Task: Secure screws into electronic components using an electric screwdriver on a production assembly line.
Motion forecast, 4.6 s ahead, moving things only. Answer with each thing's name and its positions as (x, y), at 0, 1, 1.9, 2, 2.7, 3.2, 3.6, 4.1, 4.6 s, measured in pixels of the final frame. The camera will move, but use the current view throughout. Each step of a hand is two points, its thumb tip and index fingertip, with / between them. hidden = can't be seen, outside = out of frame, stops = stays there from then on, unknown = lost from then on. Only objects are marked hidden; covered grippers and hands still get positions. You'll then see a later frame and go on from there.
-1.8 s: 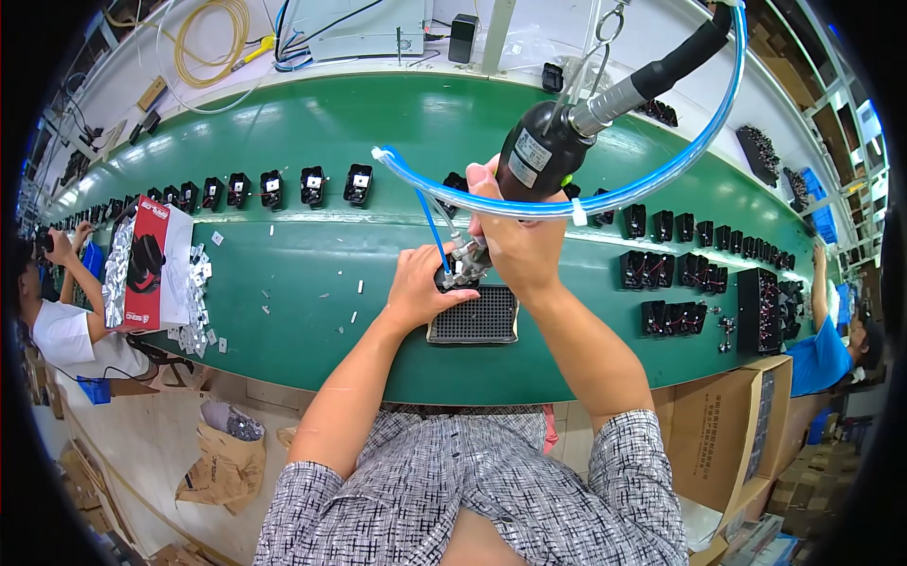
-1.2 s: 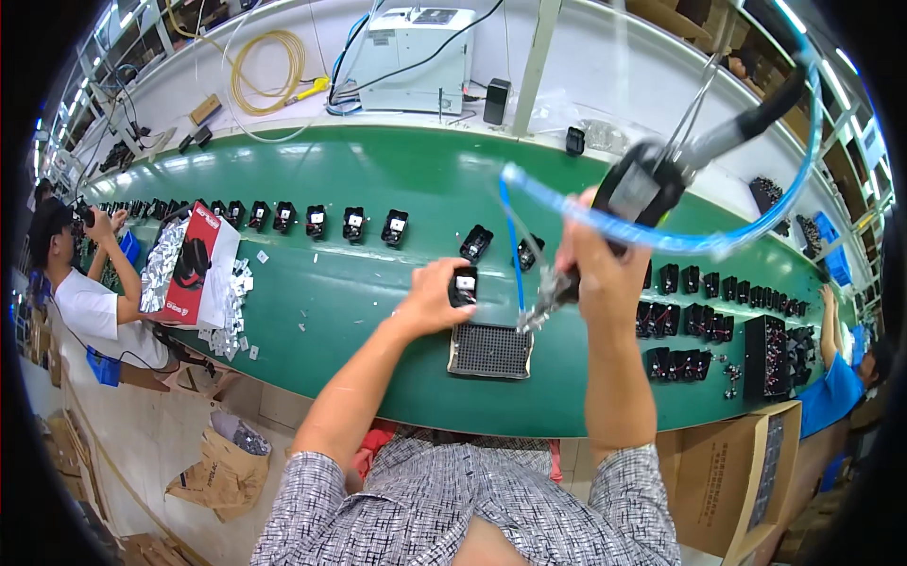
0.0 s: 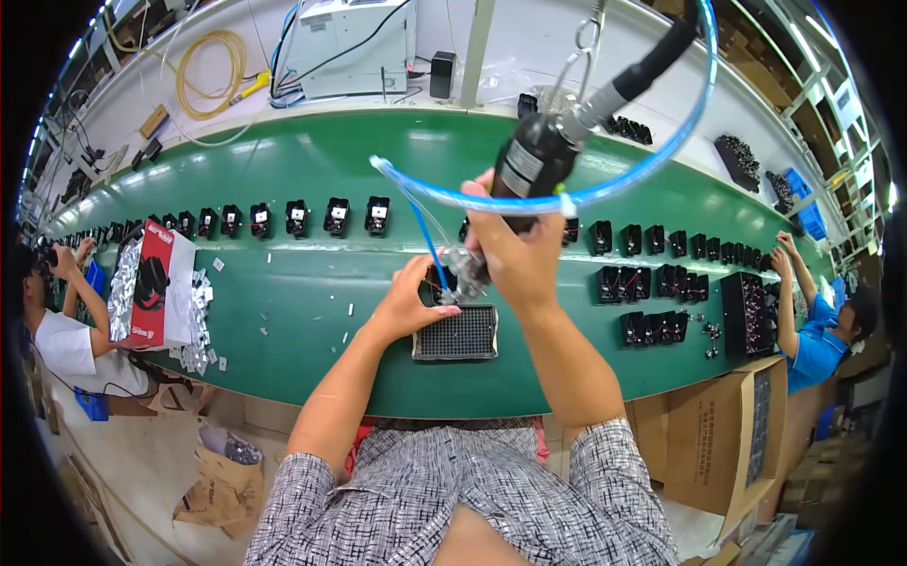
black electric screwdriver with blue hose: (529, 170) (479, 193) (496, 190) (497, 189) (572, 225) (567, 241) (498, 171) (482, 191) (497, 161)
black component housing: (438, 286) (439, 290) (437, 289) (435, 288) (405, 222) (389, 216) stops
black component housing: (454, 230) (454, 230) (454, 230) (454, 230) (454, 230) (454, 227) (441, 287) stops
left hand: (453, 311)/(443, 258) (457, 318)/(447, 274) (454, 323)/(445, 276) (453, 323)/(445, 276) (415, 244)/(411, 202) (446, 256)/(461, 214) (456, 320)/(448, 268) stops
right hand: (469, 200)/(476, 196) (430, 213)/(439, 210) (447, 211)/(453, 210) (445, 212)/(451, 211) (522, 242)/(526, 242) (517, 254)/(524, 247) (443, 200)/(447, 199) (431, 211)/(438, 208) (441, 192)/(446, 186)

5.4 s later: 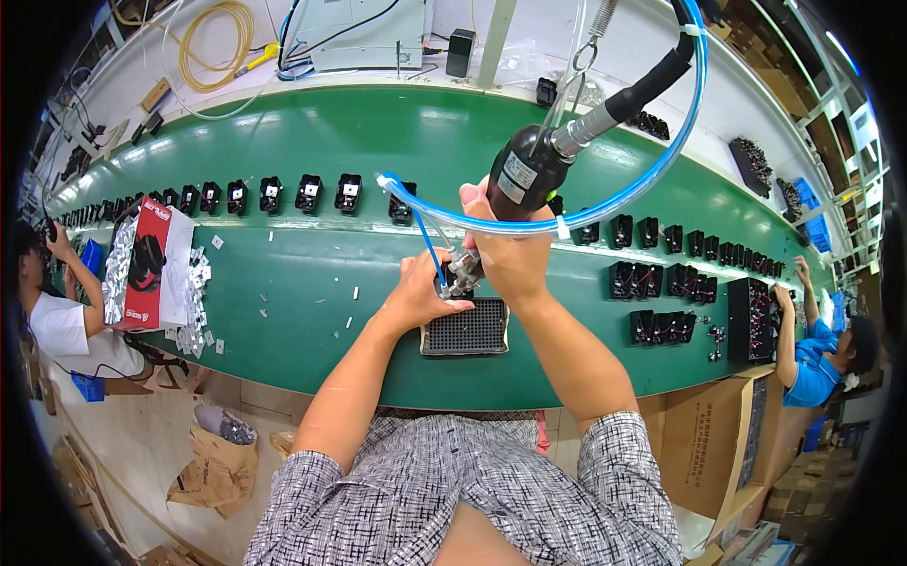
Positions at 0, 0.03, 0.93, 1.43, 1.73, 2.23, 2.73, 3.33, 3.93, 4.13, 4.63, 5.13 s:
black electric screwdriver with blue hose: (524, 175) (525, 175) (522, 180) (612, 144) (599, 239) (601, 254) (510, 159) (493, 181) (527, 168) (530, 176) (517, 171) (620, 240)
black component housing: (455, 282) (455, 282) (457, 286) (457, 280) (455, 208) (434, 203) stops
black component housing: (533, 208) (533, 208) (533, 208) (533, 208) (533, 208) (495, 213) (459, 285) (456, 286) (454, 288) (454, 288) (455, 287) (480, 205)
left hand: (466, 308)/(454, 263) (466, 308)/(454, 263) (465, 308)/(453, 264) (462, 294)/(451, 249) (452, 227)/(450, 182) (468, 229)/(492, 189) (463, 305)/(457, 259) (467, 306)/(459, 260) (465, 313)/(458, 265) (465, 311)/(460, 264) (464, 309)/(461, 264) (474, 228)/(476, 184)
right hand: (468, 197)/(476, 201) (468, 197)/(476, 201) (466, 203)/(474, 202) (526, 176)/(535, 153) (547, 260)/(553, 247) (547, 275)/(557, 257) (457, 183)/(461, 172) (446, 200)/(450, 193) (469, 193)/(474, 192) (469, 198)/(474, 198) (472, 197)/(476, 188) (567, 259)/(576, 247)

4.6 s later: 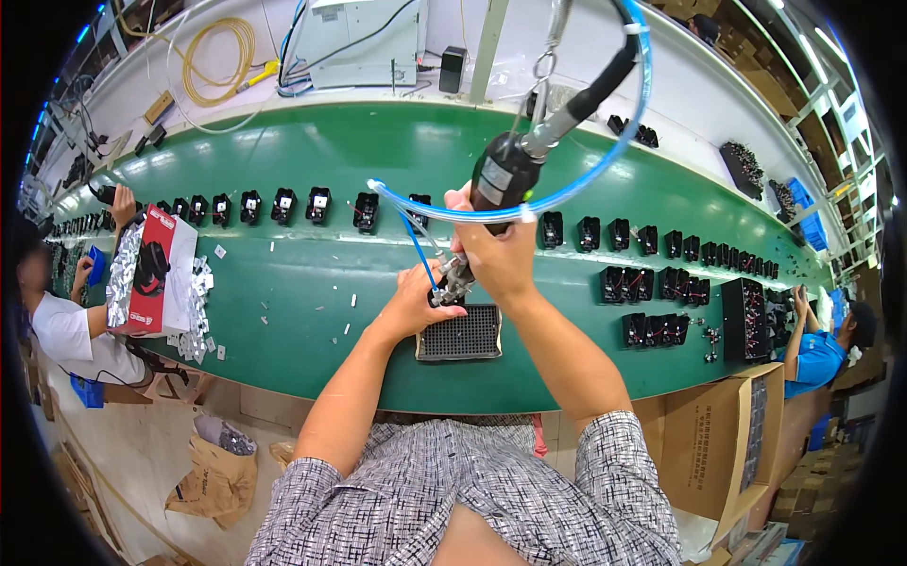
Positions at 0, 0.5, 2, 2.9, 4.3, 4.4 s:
black electric screwdriver with blue hose: (502, 180) (603, 242) (492, 189) (509, 187) (635, 254) (625, 255)
black component housing: (446, 290) (470, 214) hidden (432, 213) stops
black component housing: (548, 217) (548, 217) (435, 286) (438, 288) (531, 216) (531, 216)
black component housing: hidden (563, 228) hidden hidden (529, 226) (521, 226)
left hand: (459, 317)/(455, 273) (468, 239)/(470, 197) (454, 319)/(447, 270) (453, 320)/(448, 273) (513, 240)/(525, 202) (506, 243)/(517, 204)
right hand: (460, 205)/(465, 197) (552, 262)/(561, 250) (440, 213)/(444, 205) (453, 210)/(458, 210) (594, 264)/(603, 252) (584, 269)/(593, 256)

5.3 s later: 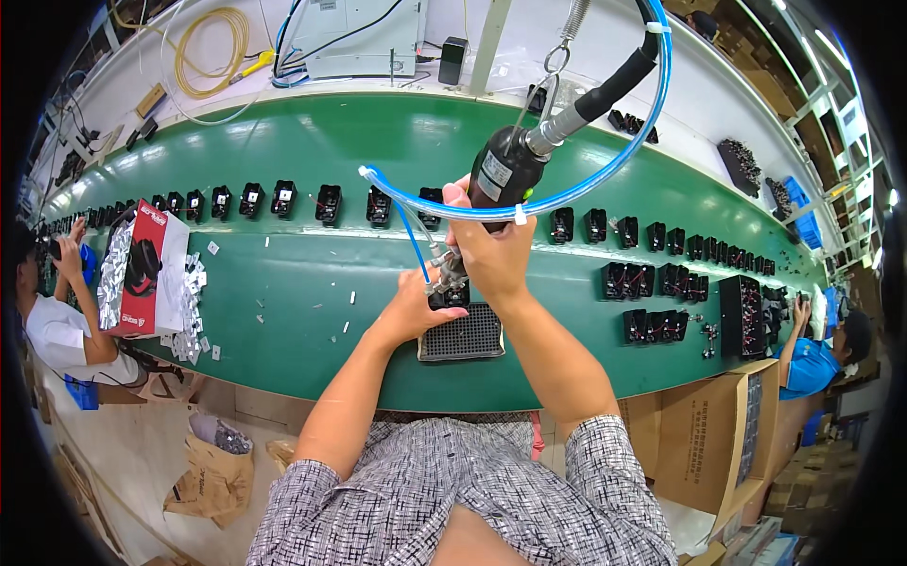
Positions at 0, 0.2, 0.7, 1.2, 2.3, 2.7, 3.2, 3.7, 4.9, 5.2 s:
black electric screwdriver with blue hose: (526, 196) (499, 183) (554, 129) (519, 183) (650, 259) (640, 267) (593, 184) (545, 166) (520, 193) (520, 183)
black component housing: (449, 293) (450, 295) (451, 293) (449, 295) (517, 220) (489, 212) stops
black component housing: (644, 233) (644, 233) (644, 233) (644, 233) (644, 233) (634, 232) (423, 255) (408, 268) (426, 270) (426, 271)
left hand: (460, 316)/(456, 271) (462, 316)/(458, 271) (460, 315)/(454, 271) (459, 318)/(455, 272) (501, 241)/(508, 203) (533, 241)/(549, 205) (438, 284)/(430, 233) (458, 319)/(456, 269) stops

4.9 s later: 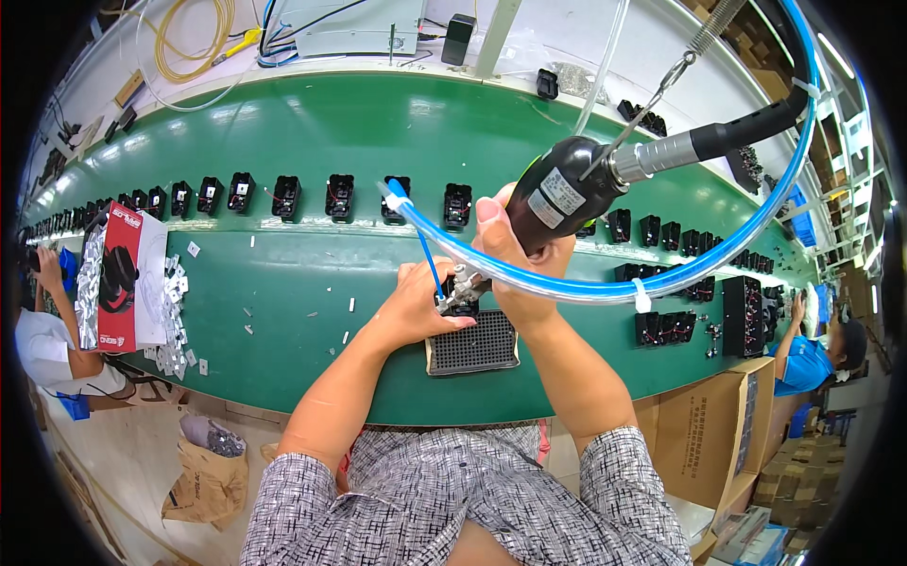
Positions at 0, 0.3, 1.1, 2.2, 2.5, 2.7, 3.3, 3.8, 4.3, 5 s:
black electric screwdriver with blue hose: (557, 197) (558, 185) (584, 202) (625, 213) (574, 262) (559, 247) (658, 231) (596, 143) (569, 193) (606, 190)
black component housing: (458, 297) (460, 297) (455, 296) (470, 269) (527, 217) (518, 210) (506, 205) stops
black component housing: (647, 230) (647, 230) (647, 230) (647, 230) (647, 230) (647, 230) (565, 244) (461, 298) (457, 297) (454, 295)
left hand: (466, 326)/(461, 274) (467, 326)/(464, 273) (466, 323)/(466, 271) (477, 296)/(475, 251) (515, 241)/(524, 203) (514, 232)/(522, 190) (534, 257)/(544, 216) (471, 328)/(469, 274) stops
right hand: (482, 215)/(491, 205) (488, 202)/(494, 194) (511, 214)/(513, 217) (571, 256)/(577, 227) (551, 299)/(562, 262) (554, 290)/(564, 241) (609, 254)/(617, 229) (503, 175)/(509, 160) (487, 209)/(495, 204) (515, 208)/(524, 191)

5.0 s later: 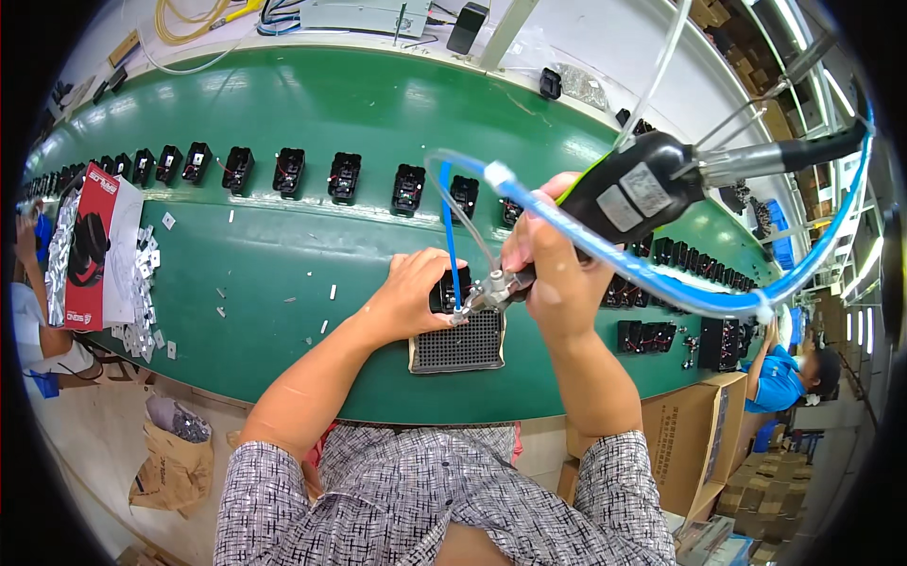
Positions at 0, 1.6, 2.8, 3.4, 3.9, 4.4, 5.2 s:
black electric screwdriver with blue hose: (628, 197) (586, 240) (659, 147) (620, 170) (603, 178) (688, 144) (599, 193)
black component housing: (449, 290) (522, 220) hidden hidden hidden hidden hidden
black component housing: (651, 237) (651, 237) (460, 300) stops
left hand: (457, 321)/(464, 267) (531, 237)/(549, 195) (459, 316)/(458, 257) (459, 321)/(458, 269) stops
right hand: (533, 204)/(541, 187) (580, 269)/(605, 235) (587, 159)/(584, 161) (532, 174)/(537, 159) (507, 193)/(514, 180) (559, 170)/(562, 149) (514, 215)/(520, 212)

